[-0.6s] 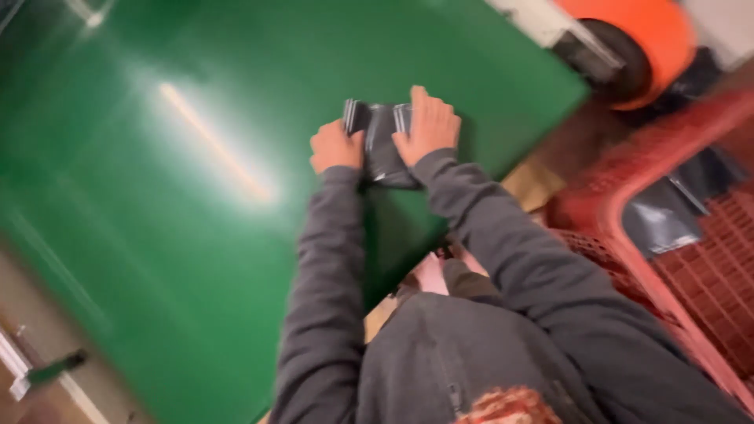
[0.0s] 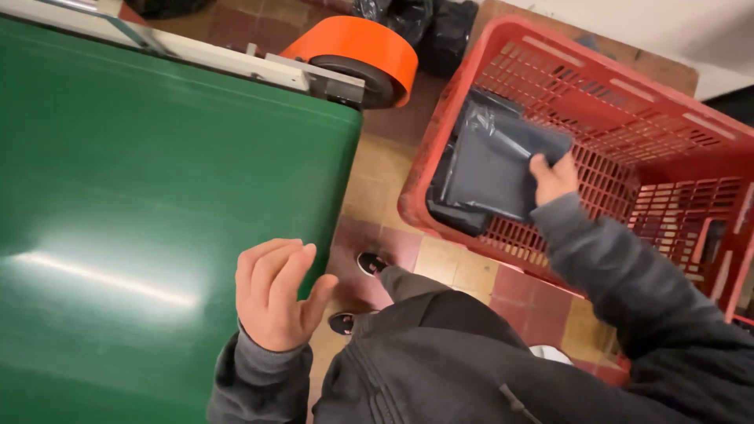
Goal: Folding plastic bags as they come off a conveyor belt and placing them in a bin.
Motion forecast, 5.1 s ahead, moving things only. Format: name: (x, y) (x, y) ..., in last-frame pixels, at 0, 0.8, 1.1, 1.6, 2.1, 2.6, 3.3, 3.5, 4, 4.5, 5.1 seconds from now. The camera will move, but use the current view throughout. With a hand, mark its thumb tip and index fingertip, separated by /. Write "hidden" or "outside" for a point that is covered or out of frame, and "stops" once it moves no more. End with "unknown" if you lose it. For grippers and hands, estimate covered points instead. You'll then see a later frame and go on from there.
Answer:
folded dark gray plastic bags: (504, 163) (456, 198) stops
dark gray plastic bag: hidden outside outside outside (95, 361) (87, 411) (131, 319) (113, 334) (132, 334) (154, 317) (208, 288)
left hand: (330, 269)/(306, 247) (283, 361)/(260, 349) (271, 403)/(250, 396) (284, 396)/(231, 380) (267, 389)/(226, 387) outside (42, 363)/(27, 370) (94, 346)/(109, 327) (128, 389)/(143, 359) (211, 372)/(206, 371) (176, 308)/(176, 321)
right hand: (532, 157)/(535, 138) (415, 184)/(423, 166) (220, 286)/(209, 269) (239, 226)/(237, 194) (235, 244)/(239, 222) (179, 232)/(207, 261) (94, 250)/(75, 228) (94, 259)/(86, 250) (189, 274)/(175, 282) (218, 346)/(181, 348) (245, 269)/(242, 271)

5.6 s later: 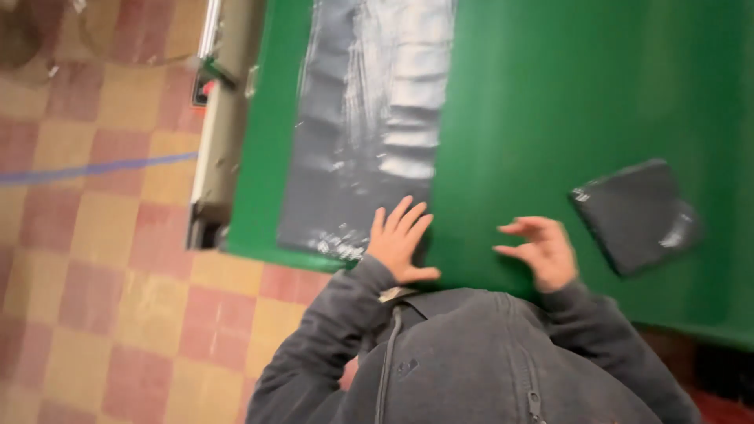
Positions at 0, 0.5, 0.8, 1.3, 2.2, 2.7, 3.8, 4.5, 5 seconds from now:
dark gray plastic bag: (636, 218) (636, 218) (636, 218) (636, 218) (636, 218) (636, 218) (636, 218) (635, 243) outside
dark gray plastic bag: (371, 124) (361, 124) (372, 140) (427, 177) (423, 178) (405, 182) (561, 214) (597, 214) outside
left hand: (439, 271)/(428, 214) (372, 249)/(365, 239) (335, 276)/(330, 252) (354, 122)/(347, 118) (346, 128)/(392, 140) (348, 220)/(348, 193) (556, 192)/(544, 179) (644, 213)/(644, 200) outside
right hand: (526, 247)/(528, 224) (386, 271)/(368, 227) (402, 261)/(396, 254) (490, 139)/(496, 128) (460, 138)/(459, 126) (439, 225)/(430, 194) (590, 236)/(646, 223) (669, 252)/outside outside

